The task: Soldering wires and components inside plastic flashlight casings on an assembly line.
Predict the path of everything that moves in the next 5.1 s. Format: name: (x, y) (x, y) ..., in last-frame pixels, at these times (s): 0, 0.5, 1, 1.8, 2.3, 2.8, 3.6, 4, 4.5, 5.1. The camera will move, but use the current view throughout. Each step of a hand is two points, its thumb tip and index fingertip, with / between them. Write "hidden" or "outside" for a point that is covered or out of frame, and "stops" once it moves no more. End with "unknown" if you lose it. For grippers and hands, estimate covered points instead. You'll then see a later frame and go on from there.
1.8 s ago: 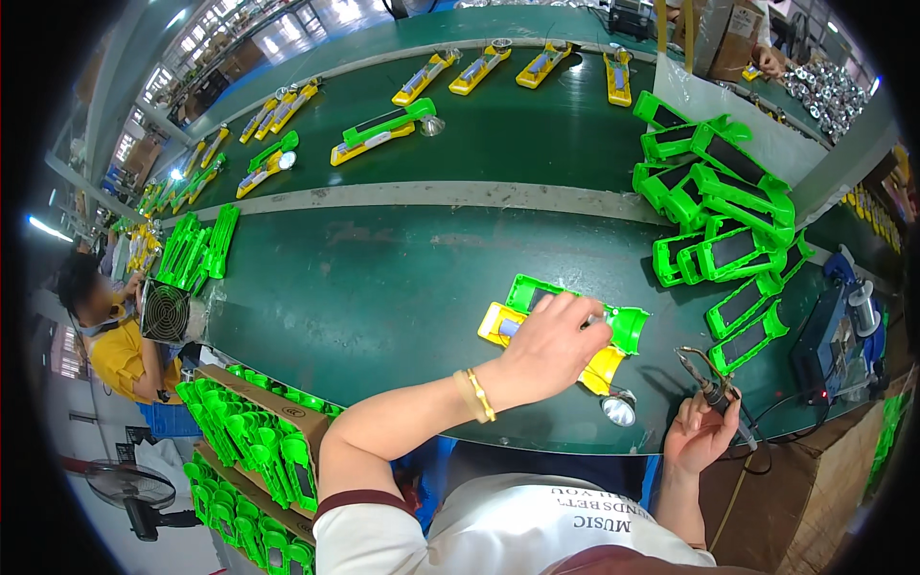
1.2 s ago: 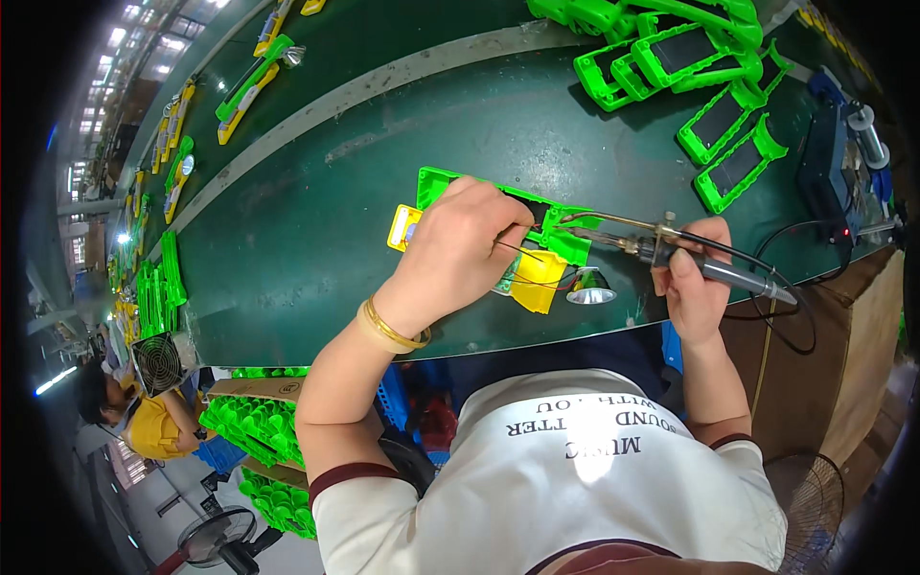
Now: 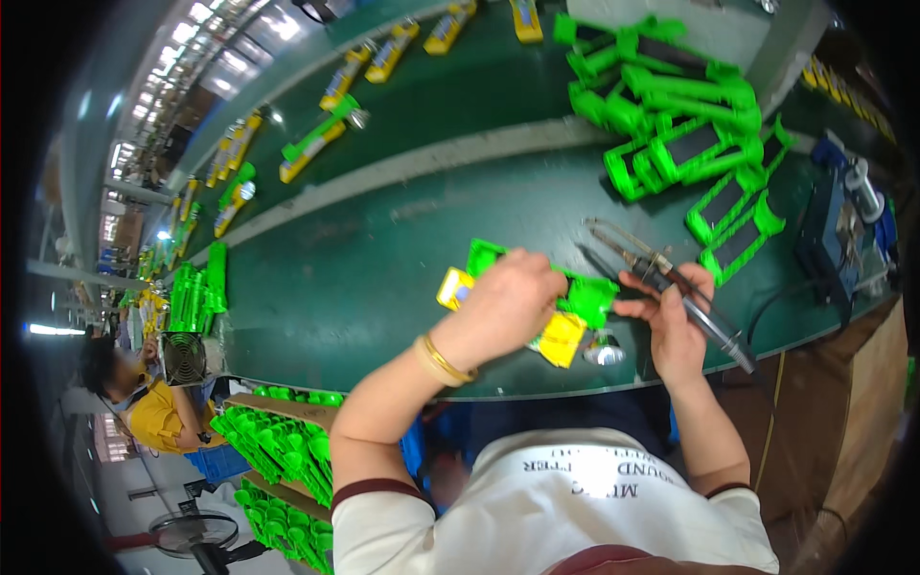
soldering iron with solder feed tube: (673, 295) (672, 290) (669, 298) (620, 313) (680, 317) (671, 288) (746, 316) (728, 310) stops
green flashlight casing with solar panel: (545, 282) (551, 289) (559, 292) (548, 293) (566, 288) (550, 301) (550, 304) (466, 219) (429, 82) (422, 81)
yellow flashlight body with battery and lamp: (515, 316) (515, 316) (515, 316) (515, 316) (515, 316) (515, 316) (515, 316) (456, 239) (412, 107) (421, 97)
green flashlight casing with solar panel: (740, 239) (740, 239) (740, 239) (740, 239) (740, 239) (684, 276) (655, 268) (635, 257) (634, 261) (632, 239)
left hand: (549, 301)/(552, 295) (562, 314)/(561, 310) (502, 293)/(499, 273) (493, 282)/(501, 276) (499, 275)/(506, 268) (492, 293)/(498, 288) (495, 306)/(501, 279) (432, 255)/(409, 222) (404, 94)/(397, 86) (407, 117)/(384, 96)
right hand: (671, 289)/(674, 274) (672, 283)/(668, 268) (667, 297)/(676, 282) (583, 310)/(604, 298) (695, 325)/(688, 301) (688, 311)/(667, 265) (763, 334)/(749, 291) (750, 325)/(733, 286) (753, 342)/(738, 310) (749, 334)/(736, 303)

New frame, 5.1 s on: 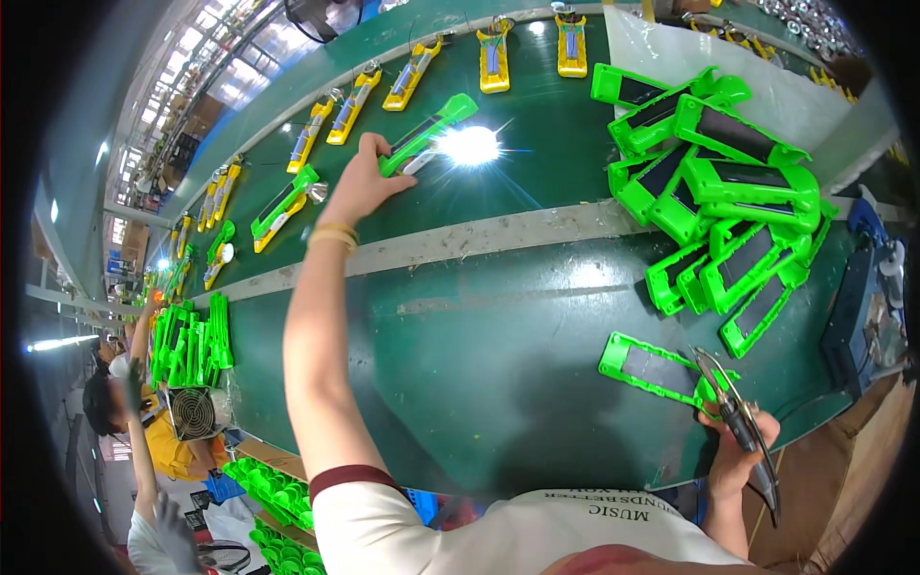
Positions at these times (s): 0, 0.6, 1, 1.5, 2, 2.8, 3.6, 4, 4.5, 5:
soldering iron with solder feed tube: (740, 428) (758, 431) (733, 450) (692, 432) (648, 427) (634, 430) (739, 440) (758, 421) stops
green flashlight casing with solar panel: (427, 134) (579, 422) (568, 386) (568, 386) (568, 386) (563, 391) (574, 392) (573, 391) (572, 392) (578, 412)
yellow flashlight body with battery and lamp: (425, 157) (557, 463) (540, 450) stops
left hand: (410, 180)/(383, 154) (525, 462)/(534, 425) (499, 382)/(505, 356) (501, 411)/(502, 397) (506, 395)/(508, 388) (508, 398)/(515, 392) (508, 396)/(514, 390) (507, 395)/(514, 389) (506, 395)/(513, 388) (513, 391)/(529, 379)
right hand: (758, 457)/(752, 413) (769, 452)/(773, 405) (751, 477)/(746, 420) (703, 457)/(699, 401) (618, 427)/(645, 403) (600, 431)/(625, 410) (756, 456)/(759, 417) (780, 442)/(772, 401) (774, 442)/(765, 403) (776, 444)/(766, 406)

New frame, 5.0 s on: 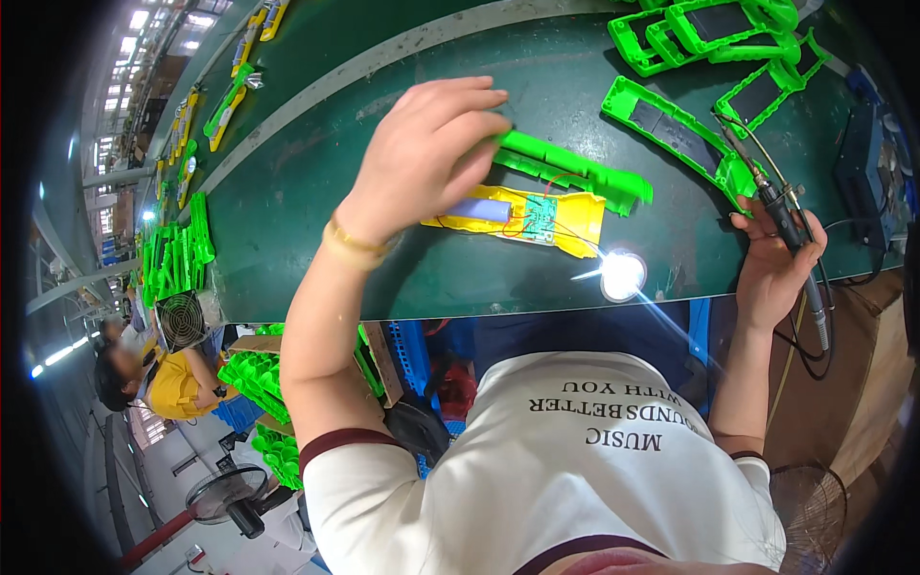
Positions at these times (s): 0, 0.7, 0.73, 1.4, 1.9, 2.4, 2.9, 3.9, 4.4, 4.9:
soldering iron with solder feed tube: (786, 226) (785, 238) (785, 237) (780, 232) (736, 178) (708, 237) (688, 232) (710, 233) (701, 236) (692, 233)
green flashlight casing with solar panel: (568, 168) outside outside outside stops
yellow flashlight body with battery and lamp: (515, 216) (375, 10) (375, 11) (340, 25) stops
green flashlight casing with solar panel: (676, 137) (674, 130) (675, 128) (669, 137) (533, 130) (541, 136) stops
yellow flashlight body with battery and lamp: hidden outside outside outside (527, 187) stops
left hand: (485, 144)/(500, 122) (367, 23)/(363, 1) (365, 16)/outside outside (489, 215)/(486, 148) (538, 216)/(539, 205) (533, 202)/(531, 191) (486, 234)/(464, 225) (521, 219)/(540, 204) (522, 220)/(542, 206)
right hand: (817, 253)/(797, 207) (813, 269)/(800, 220) (815, 270)/(799, 224) (807, 260)/(790, 221) (771, 195)/(737, 154) (703, 236)/(721, 214) (669, 230)/(696, 214) (709, 232)/(719, 212) (696, 230)/(714, 219) (673, 230)/(695, 216)

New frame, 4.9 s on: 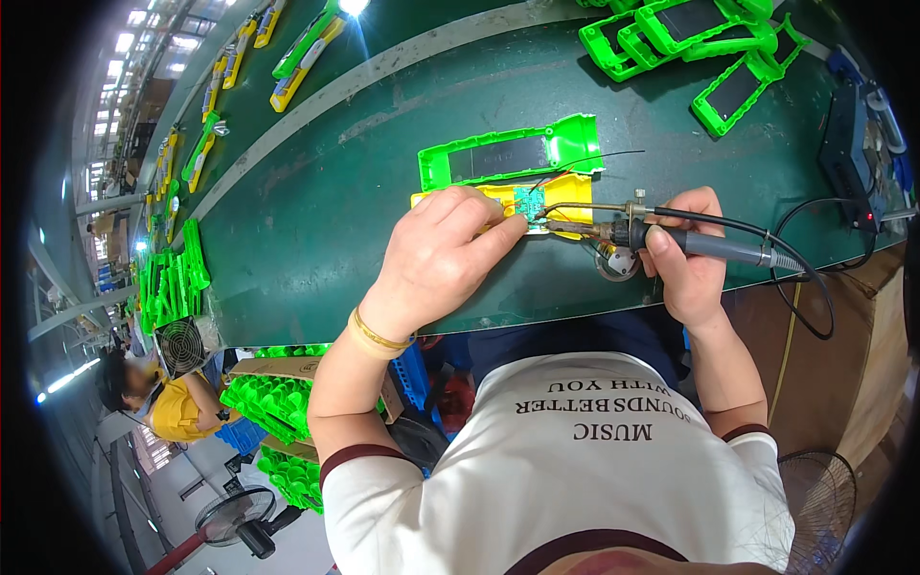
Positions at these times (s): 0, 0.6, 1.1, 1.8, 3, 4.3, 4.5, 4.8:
soldering iron with solder feed tube: (666, 239) (742, 211) (737, 205) (697, 223) (701, 221) (716, 236) (736, 204) (698, 195)
green flashlight casing with solar panel: (509, 155) (509, 155) (509, 155) (523, 194) (529, 196) (540, 200) stops
left hand: (496, 240)/(513, 225) (595, 168)/(588, 139) (536, 169)/(533, 162) (536, 210)/(537, 205) (539, 210)/(543, 200) (553, 217)/(557, 208) (552, 209)/(556, 200) (554, 216)/(555, 209)
right hand: (645, 238)/(668, 221) (761, 213)/(747, 199) (771, 217)/(756, 201) (680, 217)/(701, 202) (693, 218)/(708, 202) (700, 230)/(718, 215) (745, 210)/(743, 187) (681, 184)/(691, 168)

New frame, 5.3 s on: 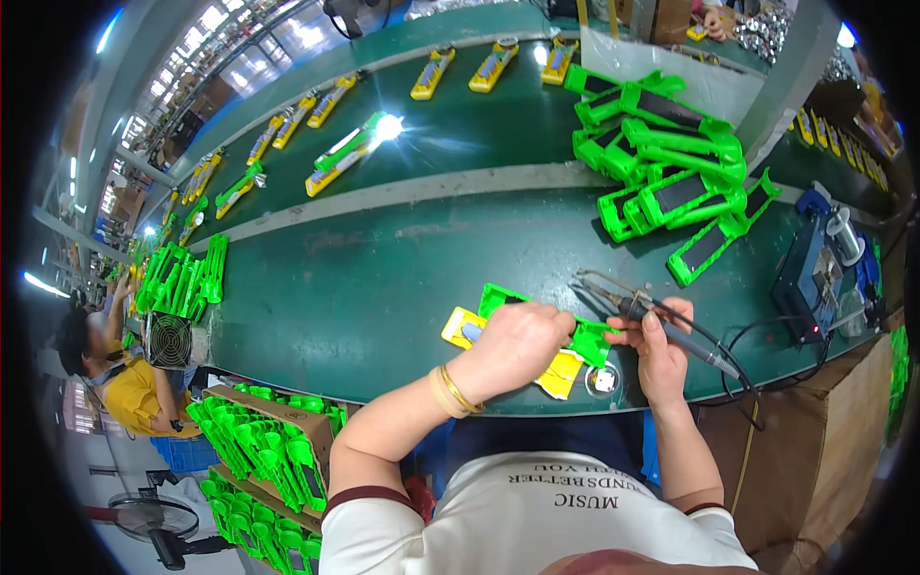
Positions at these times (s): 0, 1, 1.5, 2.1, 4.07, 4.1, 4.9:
soldering iron with solder feed tube: (661, 325) (614, 328) (602, 329) (597, 329) (711, 333) stops
green flashlight casing with solar panel: (546, 322) (539, 310) (538, 316) (536, 316) (539, 321) (538, 320) (518, 370)
yellow flashlight body with battery and lamp: (513, 352) (513, 352) (513, 352) (513, 352) (513, 352) (513, 352) (501, 382)
left hand: (561, 341)/(559, 334) (499, 314)/(501, 309) (495, 308)/(499, 302) (491, 308)/(499, 304) (479, 309)/(487, 304) (479, 309)/(487, 305) (475, 387)/(487, 341)
right hand: (649, 315)/(657, 307) (591, 327)/(610, 315) (582, 328)/(600, 319) (572, 328)/(590, 319) (739, 351)/(725, 318) stops

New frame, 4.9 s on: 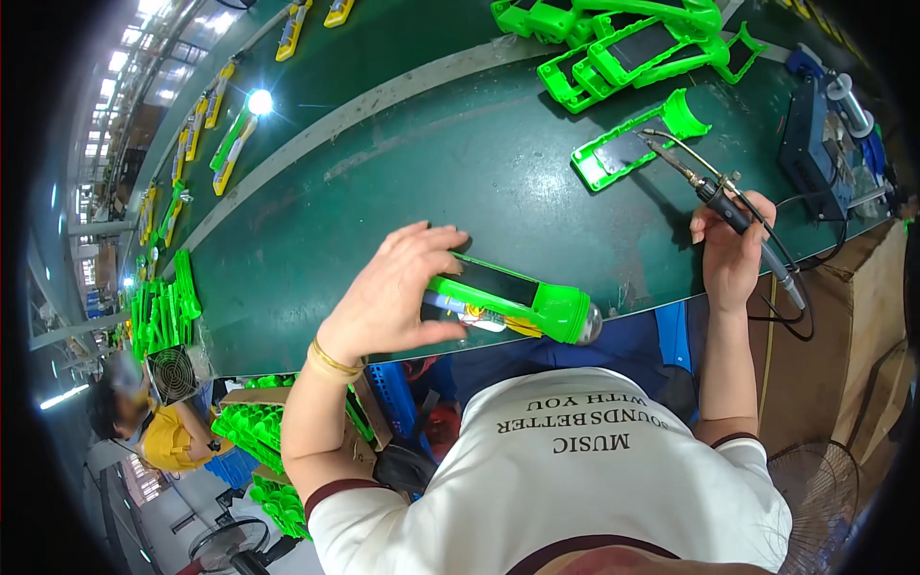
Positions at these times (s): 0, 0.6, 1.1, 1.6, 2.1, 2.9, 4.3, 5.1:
soldering iron with solder feed tube: (733, 216) (729, 218) (733, 156) (693, 209) (678, 199) (699, 232) (691, 234) (699, 237)
green flashlight casing with solar panel: (506, 293) (346, 55) (343, 39) (309, 63) stops
yellow flashlight body with battery and lamp: (486, 315) (348, 76) (346, 57) (317, 81) stops
green flashlight casing with solar panel: (638, 142) (638, 142) (640, 137) (556, 183) (554, 183) (531, 176) stops
yellow flashlight body with battery and lamp: hidden outside outside outside (409, 18) (530, 228) stops
left hand: (462, 324)/(459, 269) (347, 97)/(319, 73) (346, 79)/(319, 47) outside (378, 65)/(369, 39) (531, 267)/(547, 257) (535, 231)/(536, 225) (532, 244)/(541, 231)
right hand: (764, 230)/(737, 197) (755, 227)/(732, 200) (772, 171)/(736, 137) (730, 225)/(691, 191) (716, 209)/(682, 184) (711, 237)/(712, 210) (681, 227)/(693, 214) (696, 231)/(702, 221)

